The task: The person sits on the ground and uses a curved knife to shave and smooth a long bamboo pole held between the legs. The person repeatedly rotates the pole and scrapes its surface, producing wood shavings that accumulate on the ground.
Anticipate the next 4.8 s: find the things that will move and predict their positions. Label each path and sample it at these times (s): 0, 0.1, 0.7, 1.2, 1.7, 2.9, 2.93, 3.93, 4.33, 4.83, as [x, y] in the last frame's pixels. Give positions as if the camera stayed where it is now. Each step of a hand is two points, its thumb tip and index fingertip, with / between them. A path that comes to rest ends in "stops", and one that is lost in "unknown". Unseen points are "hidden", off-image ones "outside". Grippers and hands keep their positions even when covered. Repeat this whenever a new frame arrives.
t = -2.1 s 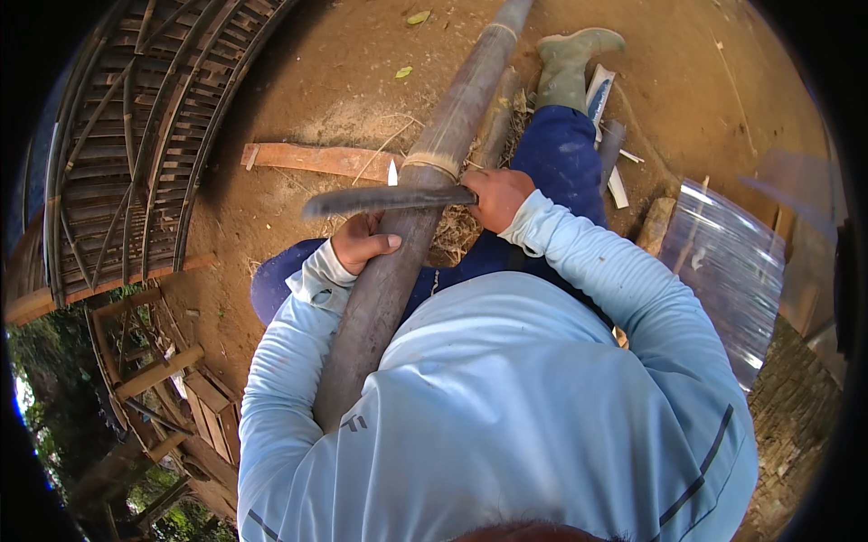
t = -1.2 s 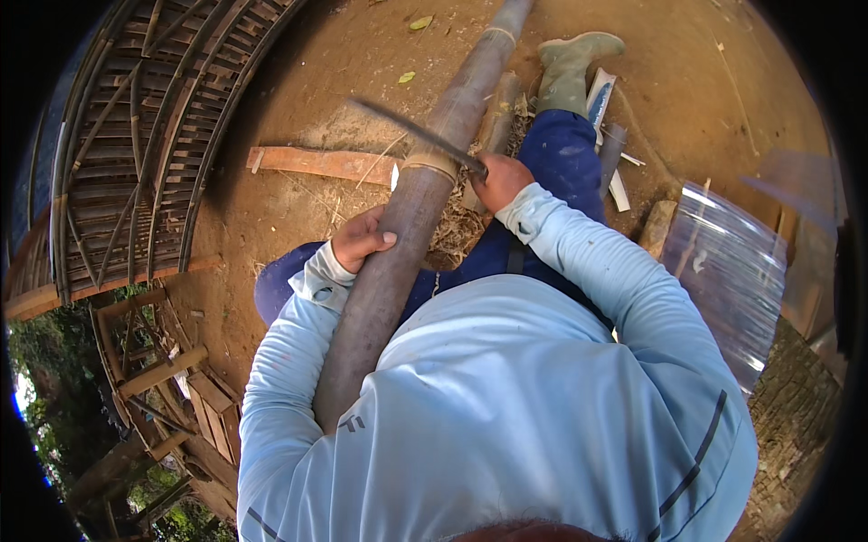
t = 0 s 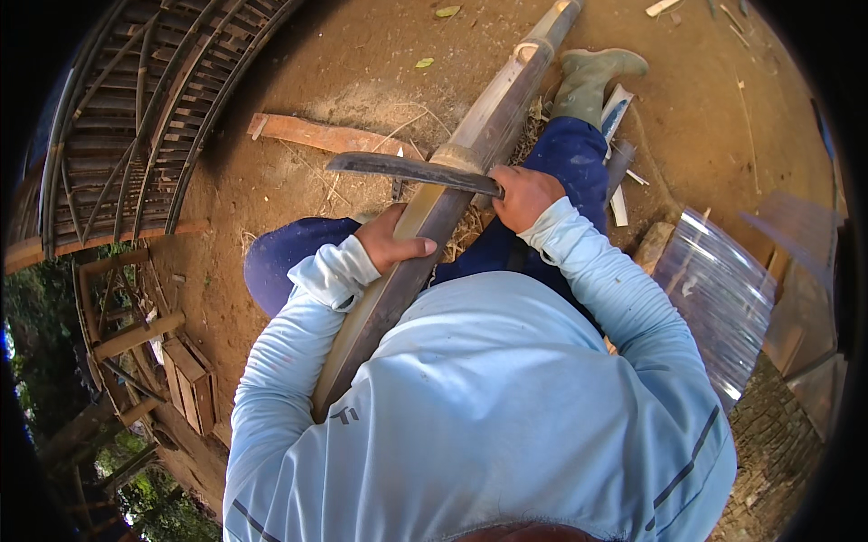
curved machete with wooden handle: [434, 173] [438, 161] [429, 193] [431, 193] [436, 168] [445, 153] [439, 169] [442, 171] [449, 158] [442, 165]
left hand: [429, 246]/[421, 215] [427, 245]/[421, 216] [428, 243]/[427, 205] [430, 241]/[428, 205] [429, 248]/[421, 216] [435, 253]/[406, 209] [435, 253]/[407, 206] [443, 256]/[410, 207] stops

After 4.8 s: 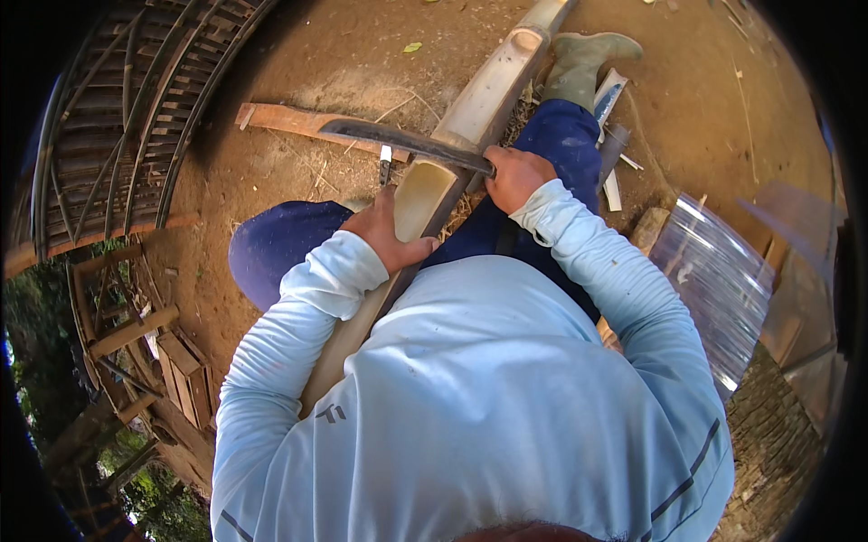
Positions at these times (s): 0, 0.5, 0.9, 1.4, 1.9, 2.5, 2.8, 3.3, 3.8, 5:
curved machete with wooden handle: [427, 146] [425, 159] [419, 161] [434, 152] [487, 85] [459, 112] [411, 169] [414, 167] [414, 168] [421, 157]
left hand: [427, 244]/[394, 192] [432, 244]/[391, 187] [426, 242]/[395, 191] [433, 243]/[391, 192] [410, 202]/[401, 202] [405, 218]/[419, 190] [410, 225]/[418, 195] stops
right hand: [492, 178]/[488, 166] [494, 173]/[493, 162] [488, 183]/[487, 170] [497, 179]/[495, 163] [515, 133]/[524, 131] [503, 160]/[505, 140] [480, 188]/[480, 172] [484, 180]/[485, 163] stops

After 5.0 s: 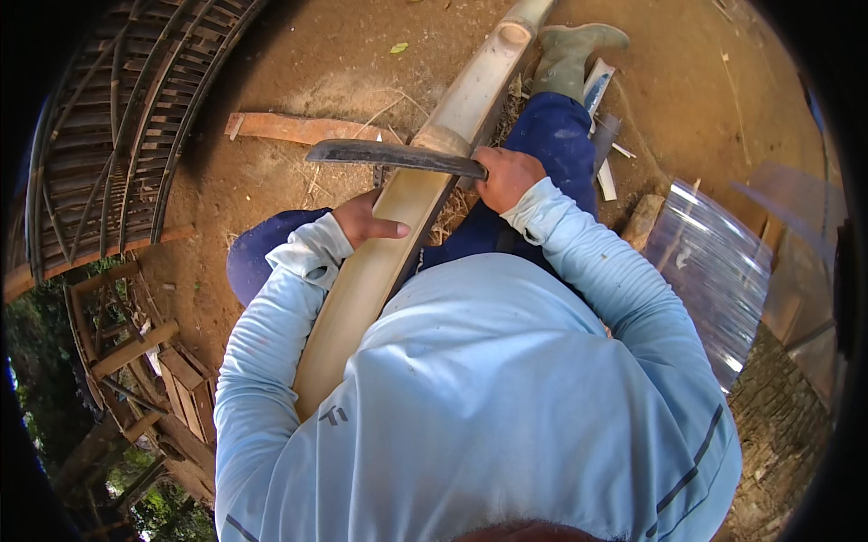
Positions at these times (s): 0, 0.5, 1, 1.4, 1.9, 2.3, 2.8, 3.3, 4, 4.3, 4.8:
curved machete with wooden handle: [415, 159] [420, 150] [421, 155] [424, 149] [415, 161] [418, 151] [410, 165] [411, 167] [428, 134] [477, 103] [411, 173]
left hand: [408, 232]/[416, 198] [406, 233]/[415, 200] [400, 227]/[413, 198] [384, 217]/[415, 201] [387, 235]/[402, 205] [389, 230]/[398, 207] [387, 236]/[386, 207] [390, 238]/[388, 209] [363, 214]/[390, 221] [344, 261]/[389, 245] [351, 293]/[372, 240]
right hand: [481, 178]/[480, 165] [485, 173]/[484, 158] [485, 172]/[485, 158] [491, 168]/[490, 155] [485, 179]/[484, 167] [488, 176]/[484, 161] [480, 182]/[478, 167] [482, 181]/[480, 167] [487, 165]/[490, 157] [514, 158]/[520, 150] [485, 190]/[488, 175]

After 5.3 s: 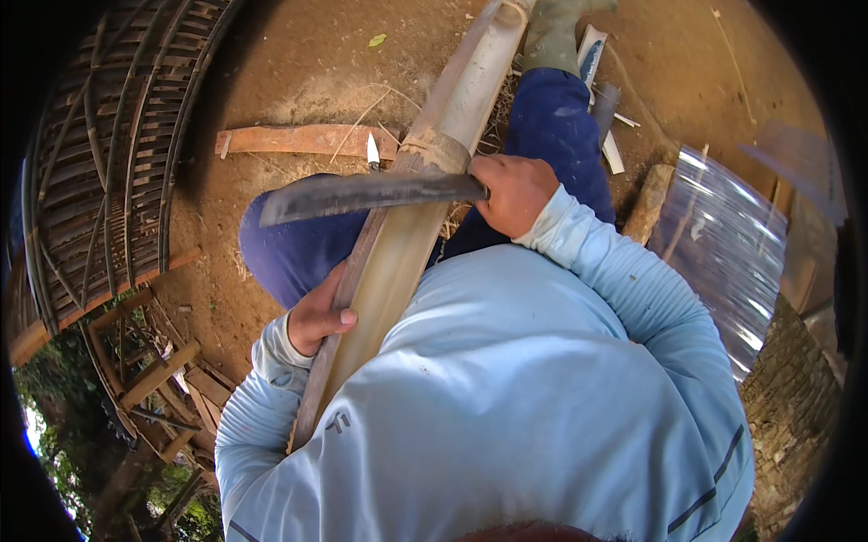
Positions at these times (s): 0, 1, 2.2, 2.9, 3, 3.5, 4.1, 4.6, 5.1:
curved machete with wooden handle: [396, 191] [407, 179] [402, 182] [412, 159] [405, 189] [401, 185] [419, 148] [410, 177] [417, 169]

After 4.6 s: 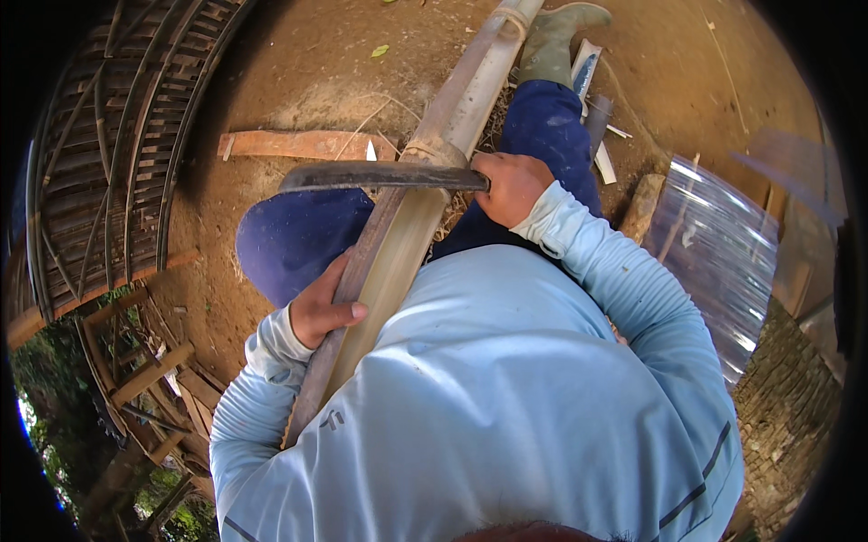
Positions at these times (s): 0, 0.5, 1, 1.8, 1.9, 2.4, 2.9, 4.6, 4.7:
long bamboo pole: [410, 207] [411, 205] [411, 204] [410, 207] [409, 210] [411, 208] [408, 212] [426, 175] [426, 173]
curved machete with wooden handle: [407, 176] [414, 169] [426, 141] [411, 166] [412, 170] [416, 165] [404, 183] [573, 103] [574, 102]
right hand: [480, 190]/[480, 173] [486, 189]/[485, 175] [490, 180]/[488, 167] [484, 186]/[483, 171] [485, 186]/[485, 171] [489, 178]/[489, 167] [480, 191]/[481, 178] [553, 105]/[559, 117] [554, 105]/[559, 117]

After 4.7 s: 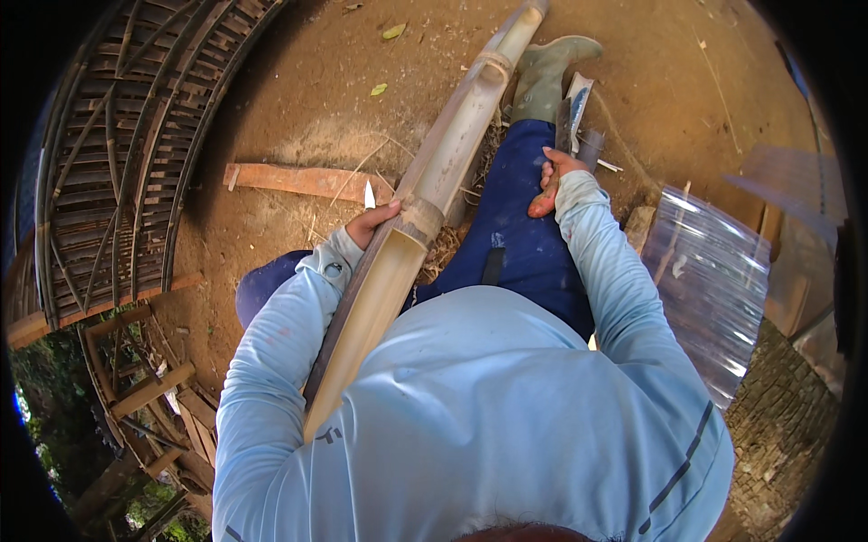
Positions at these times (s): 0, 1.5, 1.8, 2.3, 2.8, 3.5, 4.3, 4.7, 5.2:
long bamboo pole: [418, 220] [398, 252] [395, 285] [394, 281] [195, 232] [133, 223] [174, 226] [252, 244] [299, 205]
curved machete with wooden handle: [563, 142] [563, 141] [511, 130] [491, 128] [404, 76] [441, 132] [461, 112] [400, 127] [382, 109]
left hand: [393, 201]/[426, 220] [319, 411]/[320, 395] [364, 488]/[371, 480] [339, 456]/[339, 439] [105, 488]/[98, 457] [96, 321]/[96, 254] [75, 390]/[65, 306] [188, 516]/[81, 447] [174, 521]/[91, 509]
right hand: [543, 146]/[549, 158] [538, 148]/[547, 149] [480, 144]/[489, 140] [459, 140]/[473, 137] [370, 70]/[372, 80] [411, 146]/[414, 140] [449, 172]/[454, 144] [440, 179]/[449, 159] [446, 150]/[454, 142]

